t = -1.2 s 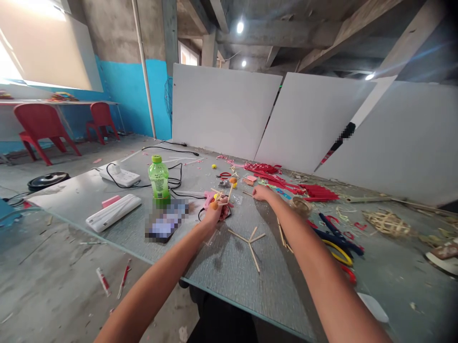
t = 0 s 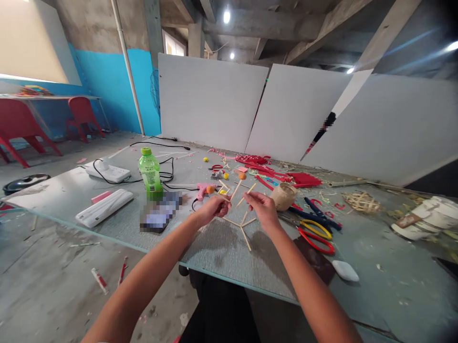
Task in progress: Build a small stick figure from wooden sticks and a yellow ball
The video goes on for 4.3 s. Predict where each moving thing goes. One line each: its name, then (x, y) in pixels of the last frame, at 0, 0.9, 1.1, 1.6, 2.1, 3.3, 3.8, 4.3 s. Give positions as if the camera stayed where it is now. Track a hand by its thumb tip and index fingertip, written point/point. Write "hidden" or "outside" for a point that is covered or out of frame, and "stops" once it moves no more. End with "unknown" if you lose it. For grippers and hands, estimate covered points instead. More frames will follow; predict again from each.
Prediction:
small stick frame with yellow ball: (223, 194) (227, 197) (227, 197) (220, 192) (234, 206) (229, 250) (206, 220) hidden
thin wooden stick: (246, 194) (243, 197) (243, 197) (270, 191) hidden (271, 244) (271, 244) (260, 221)
wooden leg stick: hidden hidden hidden hidden (229, 230) (232, 293) hidden hidden
wooden leg stick: (236, 189) (241, 196) (241, 196) (233, 186) (251, 218) (260, 257) (230, 219) hidden
orange clay ball: (210, 190) (214, 197) (214, 197) (210, 195) (225, 242) (234, 324) (202, 245) hidden
orange clay ball: (242, 175) (247, 185) (247, 185) (237, 174) (264, 225) hidden hidden hidden
left hand: (230, 201)/(227, 208) (233, 208)/(232, 214) (232, 208)/(233, 215) (230, 197)/(230, 206) (239, 214)/(231, 220) (229, 246)/(214, 263) (222, 229)/(216, 243) unknown
right hand: (244, 194)/(243, 194) (243, 194)/(243, 193) (243, 195)/(243, 193) (267, 188)/(263, 184) (268, 233)/(265, 222) (306, 259)/(297, 262) (282, 232)/(274, 230) (257, 216)/(255, 220)

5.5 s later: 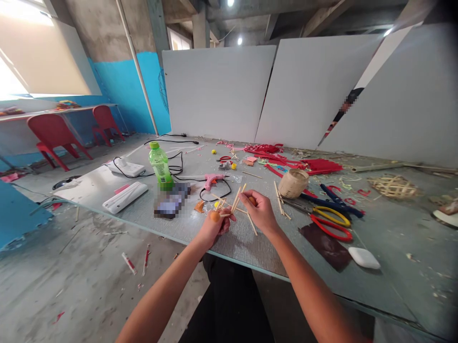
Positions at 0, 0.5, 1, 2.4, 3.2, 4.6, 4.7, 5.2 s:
small stick frame with yellow ball: (220, 205) (221, 204) (220, 205) (214, 206) (232, 218) (230, 213) (228, 211) (227, 200)
thin wooden stick: (239, 197) (239, 198) (239, 199) (254, 195) hidden (278, 256) stops
wooden leg stick: (223, 214) (223, 216) (224, 218) (221, 218) (235, 240) (235, 244) (231, 240) (223, 233)
wooden leg stick: (235, 199) (236, 200) (236, 200) (229, 198) (254, 223) (254, 233) (250, 233) (239, 220)
orange clay ball: (214, 216) (214, 217) (216, 223) (213, 227) (231, 254) (231, 265) (226, 261) (218, 249)
left hand: (231, 207)/(233, 221) (230, 208)/(232, 221) (230, 206)/(233, 221) (227, 205)/(230, 218) (243, 222)/(240, 235) (240, 216)/(230, 226) (237, 214)/(226, 224) (236, 204)/(224, 214)
right hand: (239, 194)/(240, 200) (238, 195)/(239, 200) (238, 197)/(238, 201) (256, 193)/(255, 198) (270, 225)/(272, 228) (267, 244)/(269, 259) (263, 244)/(264, 259) (246, 228)/(243, 238)

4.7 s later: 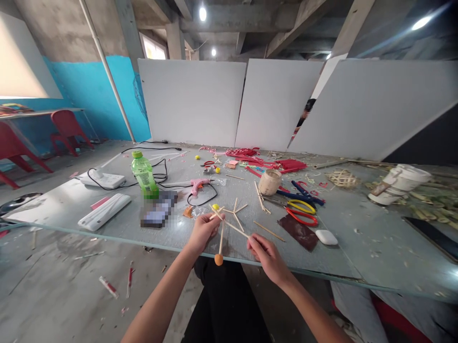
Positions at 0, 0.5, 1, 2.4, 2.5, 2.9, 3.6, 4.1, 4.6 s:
small stick frame with yellow ball: (216, 212) (215, 202) (213, 201) (216, 214) (218, 216) (218, 215) (223, 217) (222, 215) (223, 231)
wooden leg stick: (221, 239) (214, 233) (210, 227) (239, 239) (240, 237) (241, 238) (242, 235) (241, 235) (258, 217)
wooden leg stick: (238, 230) (228, 219) (231, 222) hidden hidden hidden hidden hidden (273, 231)
orange clay ball: (218, 259) (210, 249) (203, 244) (235, 253) (235, 252) (235, 252) (235, 249) (234, 249) (249, 227)
left hand: (225, 214)/(216, 225) (223, 205)/(214, 216) (223, 205)/(211, 215) (219, 217)/(216, 221) (219, 219)/(218, 219) (218, 218)/(216, 220) (218, 217)/(216, 218) (216, 214)/(215, 214) (216, 229)/(217, 225)
right hand: (249, 237)/(252, 251) (234, 226)/(232, 236) (238, 212)/(235, 225) (240, 223)/(240, 234) (242, 222)/(241, 234) (245, 224)/(249, 237) (246, 221)/(247, 233) (246, 221)/(245, 233) (264, 207)/(259, 217)

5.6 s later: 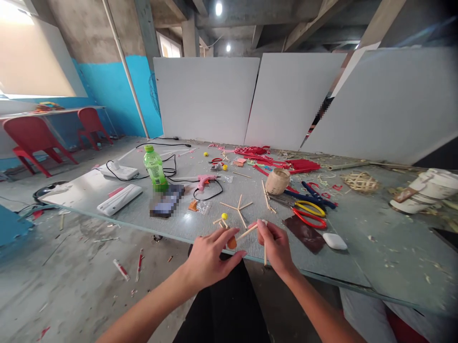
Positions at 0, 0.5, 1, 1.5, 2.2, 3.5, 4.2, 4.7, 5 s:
wooden leg stick: (247, 232) (253, 322) (251, 310) (254, 289) (233, 298) (209, 271) (185, 226) (192, 220) (192, 220)
wooden leg stick: (266, 253) (268, 289) (271, 329) (268, 313) (252, 321) (217, 290) (194, 218) stops
orange clay ball: (231, 243) (233, 334) hidden hidden hidden hidden (187, 307) (181, 296) hidden
orange clay ball: hidden hidden (293, 324) (293, 304) (261, 299) (244, 274) hidden hidden hidden
left hand: (241, 253)/(238, 232) (245, 333)/(237, 333) (223, 310)/(225, 322) (219, 284)/(219, 297) (225, 283)/(241, 295) (187, 266)/(191, 282) (186, 284)/(191, 310) (181, 278)/(191, 296) (179, 255)/(184, 268)

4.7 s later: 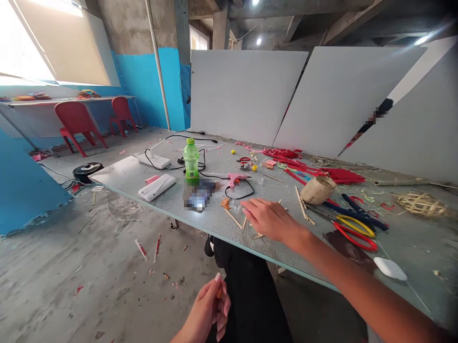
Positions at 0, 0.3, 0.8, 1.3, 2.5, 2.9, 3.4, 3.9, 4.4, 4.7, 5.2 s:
wooden leg stick: (233, 218) (233, 218) hidden hidden (244, 223) (300, 249) (296, 293) (296, 299) (293, 321) (291, 320) (275, 290)
wooden leg stick: (245, 222) (245, 222) (245, 222) (245, 222) (269, 232) hidden hidden hidden (330, 315) (321, 308) (287, 266)
orange clay ball: (219, 291) hidden hidden hidden (216, 217) stops
left hand: (222, 274)/(227, 293) (223, 252)/(223, 264) (220, 220)/(224, 208) (222, 220)/(222, 207) (240, 236)/(248, 232) (297, 258)/(299, 265) (328, 294)/(330, 289) (326, 298)/(330, 296) (318, 308)/(330, 302) (312, 306)/(325, 296) (303, 281)/(309, 286)
right hand: (244, 215)/(241, 210) (238, 266)/(223, 258) (226, 222)/(218, 211) (232, 219)/(224, 208) (274, 225)/(269, 220) (315, 265)/(308, 258) (327, 301)/(312, 287) (328, 303)/(314, 291) (321, 314)/(312, 295) (321, 306)/(306, 295) (314, 296)/(298, 283)

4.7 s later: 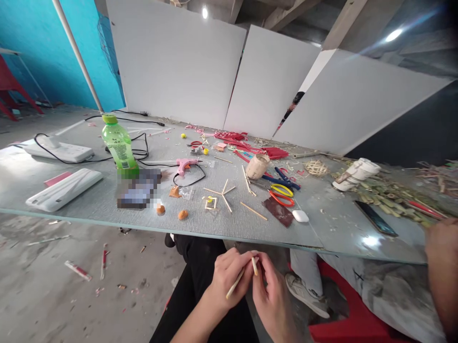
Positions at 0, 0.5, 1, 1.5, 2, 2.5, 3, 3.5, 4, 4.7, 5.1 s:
wooden leg stick: (235, 284) (222, 264) (219, 255) (230, 267) (225, 258) (227, 255) (227, 260) (236, 276) (229, 287) (226, 251) (220, 269)
wooden leg stick: (255, 267) (227, 240) (227, 232) (247, 248) (234, 237) (238, 237) (240, 241) (250, 256) (231, 250) (248, 261) (242, 255)
left hand: (251, 265)/(259, 254) (243, 248)/(249, 250) (242, 242)/(246, 250) (250, 257)/(255, 257) (247, 246)/(250, 259) (248, 246)/(252, 259) (252, 254)/(247, 266) (241, 258)/(238, 297) (247, 257)/(256, 258) (255, 259)/(241, 281) (252, 255)/(245, 278)
right hand: (256, 263)/(246, 258) (251, 258)/(240, 251) (248, 258)/(238, 255) (253, 255)/(237, 253) (253, 264)/(241, 255) (256, 266)/(242, 269) (254, 269)/(249, 281) (260, 266)/(262, 287) (252, 268)/(259, 284) (252, 285)/(268, 302) (254, 278)/(265, 299)

